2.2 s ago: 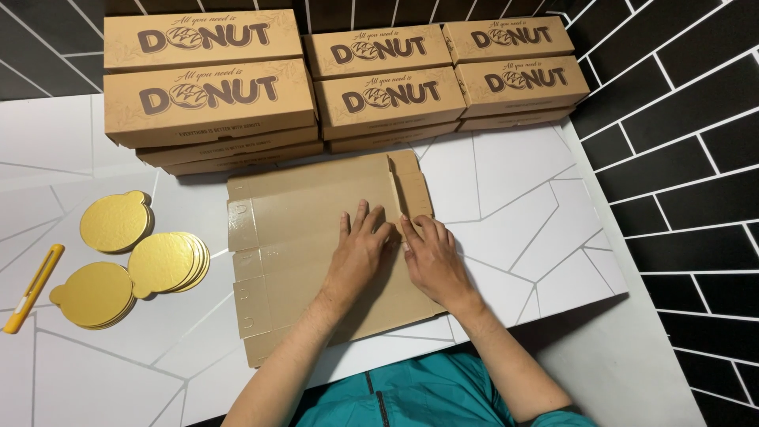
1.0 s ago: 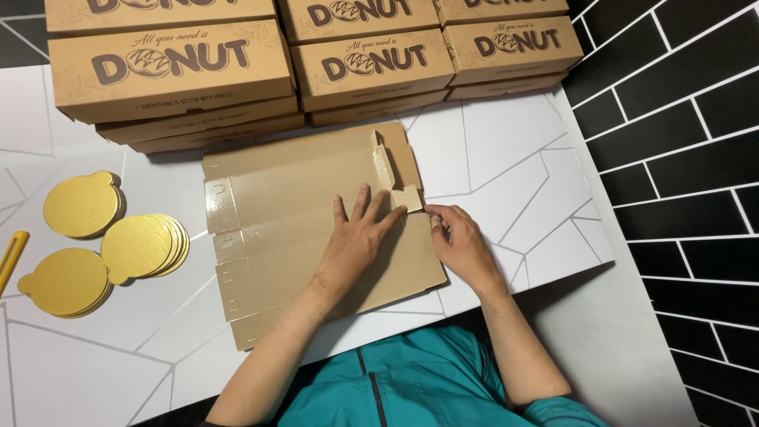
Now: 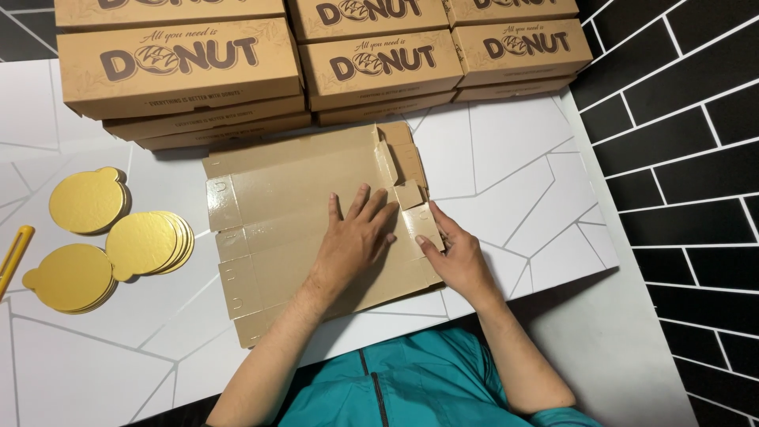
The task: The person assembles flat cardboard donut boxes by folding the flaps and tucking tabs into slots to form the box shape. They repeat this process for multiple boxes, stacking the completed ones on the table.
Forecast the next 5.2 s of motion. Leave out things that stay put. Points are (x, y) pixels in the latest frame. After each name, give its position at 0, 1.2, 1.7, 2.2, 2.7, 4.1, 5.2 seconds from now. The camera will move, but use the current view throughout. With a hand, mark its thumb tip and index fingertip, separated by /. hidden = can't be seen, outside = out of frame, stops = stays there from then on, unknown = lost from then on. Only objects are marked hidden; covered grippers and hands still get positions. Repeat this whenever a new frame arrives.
left hand: (394, 236)/(397, 206) (389, 238)/(395, 219) (396, 238)/(394, 223) (394, 236)/(393, 225) (406, 252)/(389, 209) (411, 262)/(392, 212) (402, 254)/(392, 213)
right hand: (424, 246)/(433, 205) (391, 265)/(390, 239) (408, 247)/(403, 215) (420, 292)/(413, 262) (450, 276)/(445, 249) (416, 297)/(419, 266) (430, 271)/(449, 249)

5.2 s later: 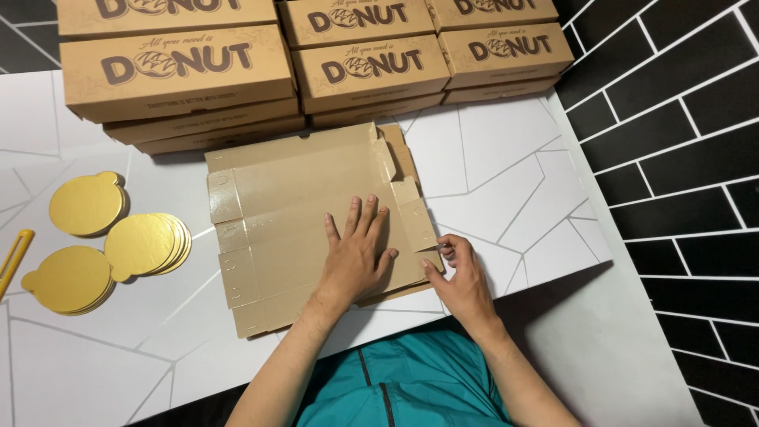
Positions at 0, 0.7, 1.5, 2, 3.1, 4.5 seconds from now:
left hand: (396, 250)/(385, 211) (255, 178)/(238, 157) (244, 186)/(234, 155) (239, 189)/(230, 154) (245, 200)/(205, 191) (264, 221)/(248, 184)
right hand: (424, 266)/(443, 244) (329, 210)/(318, 182) (249, 184)/(244, 155) (249, 184)/(242, 152) (253, 189)/(225, 164) (271, 177)/(237, 156)

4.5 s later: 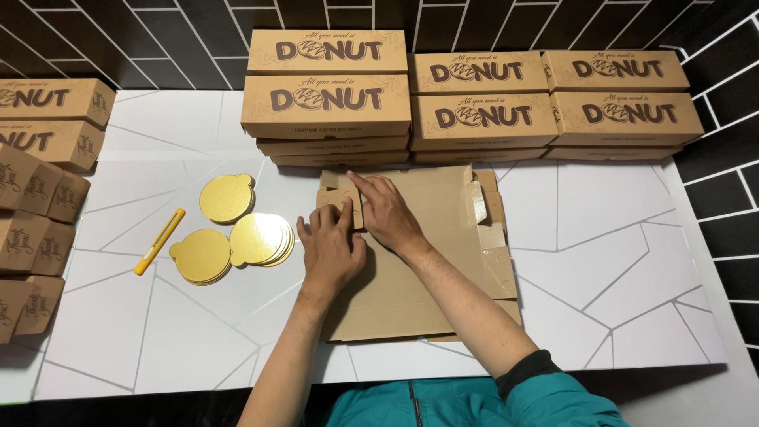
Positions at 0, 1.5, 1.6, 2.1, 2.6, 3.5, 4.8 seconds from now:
left hand: (358, 239)/(350, 203) (350, 261)/(316, 239) (351, 259)/(317, 238) (349, 259)/(317, 225) (351, 263)/(343, 232) (356, 287)/(343, 256) (342, 288)/(312, 279)
right hand: (372, 201)/(348, 178) (351, 213)/(349, 205) (346, 223)/(338, 218) (353, 236)/(336, 220) (369, 240)/(344, 224) (365, 241)/(348, 239) (359, 258)/(336, 252)

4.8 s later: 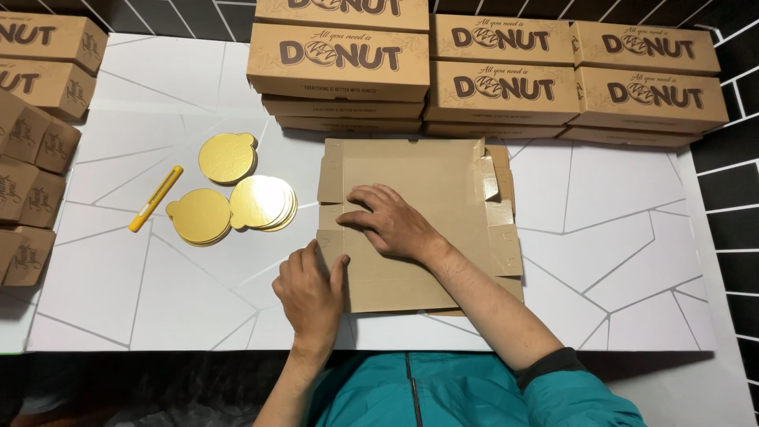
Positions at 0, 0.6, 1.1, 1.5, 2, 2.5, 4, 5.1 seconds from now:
left hand: (345, 257)/(315, 246) (372, 275)/(349, 245) (386, 279)/(354, 244) (378, 273)/(347, 240) (365, 308)/(346, 269) (373, 291)/(344, 265) (341, 302)/(320, 299) (384, 330)/(347, 295)
right hand: (363, 228)/(340, 220) (369, 224)/(346, 214) (356, 233)/(347, 217) (355, 235)/(347, 219) (355, 232)/(346, 221) (361, 218)/(349, 216) (356, 280)/(334, 252) (358, 282)/(341, 259)

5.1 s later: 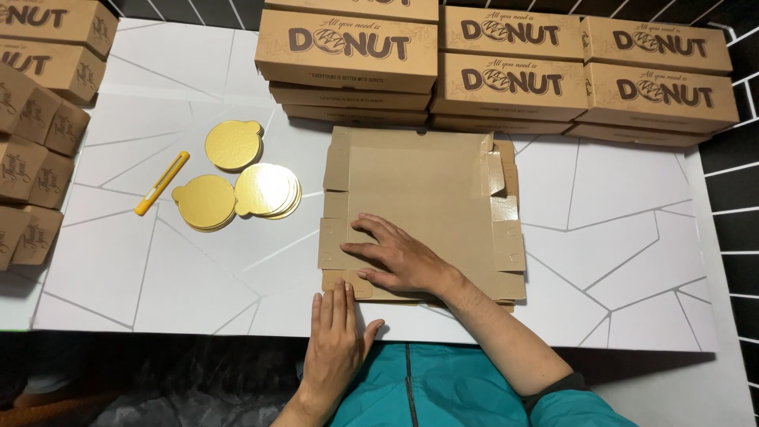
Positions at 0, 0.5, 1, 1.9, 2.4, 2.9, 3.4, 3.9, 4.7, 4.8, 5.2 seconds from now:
left hand: (384, 320)/(348, 285) (371, 315)/(350, 310) (336, 293)/(313, 264) (443, 209)/(436, 183) (467, 170)/(472, 152) (475, 156)/(472, 155) (498, 152)/(491, 155) (494, 153)/(492, 157) stops
right hand: (359, 271)/(343, 248) (361, 272)/(344, 247) (367, 259)/(347, 246) (495, 164)/(507, 141) (497, 145)/(495, 125) (508, 157)/(494, 138) (511, 163)/(514, 137) (505, 157)/(499, 159) stops

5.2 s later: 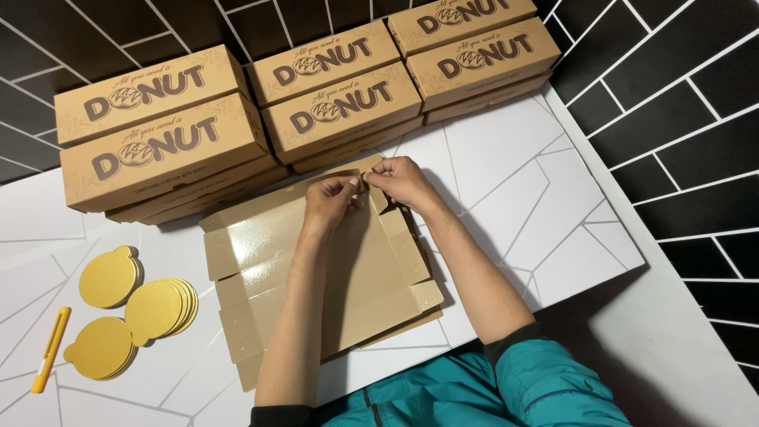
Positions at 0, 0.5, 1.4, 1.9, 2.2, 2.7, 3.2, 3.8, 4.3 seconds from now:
flat brown cardboard donut box blank: (317, 272) (316, 271) (315, 272) (317, 274) (311, 276) (320, 270) (309, 273) (306, 276) (302, 279)
left hand: (358, 179)/(361, 180) (359, 181)/(360, 180) (363, 190)/(364, 183) (366, 213)/(366, 203) (224, 235)/(200, 224) (221, 243)/(209, 236) (205, 250)/(203, 244) (202, 249)/(215, 247) (201, 249)/(217, 247)
right hand: (366, 180)/(370, 182) (364, 180)/(367, 179) (368, 182)/(361, 178) (364, 182)/(359, 175) (336, 192)/(327, 178) (202, 228)/(194, 217) (214, 217)/(205, 214) (220, 240)/(227, 224) (221, 237)/(227, 232)

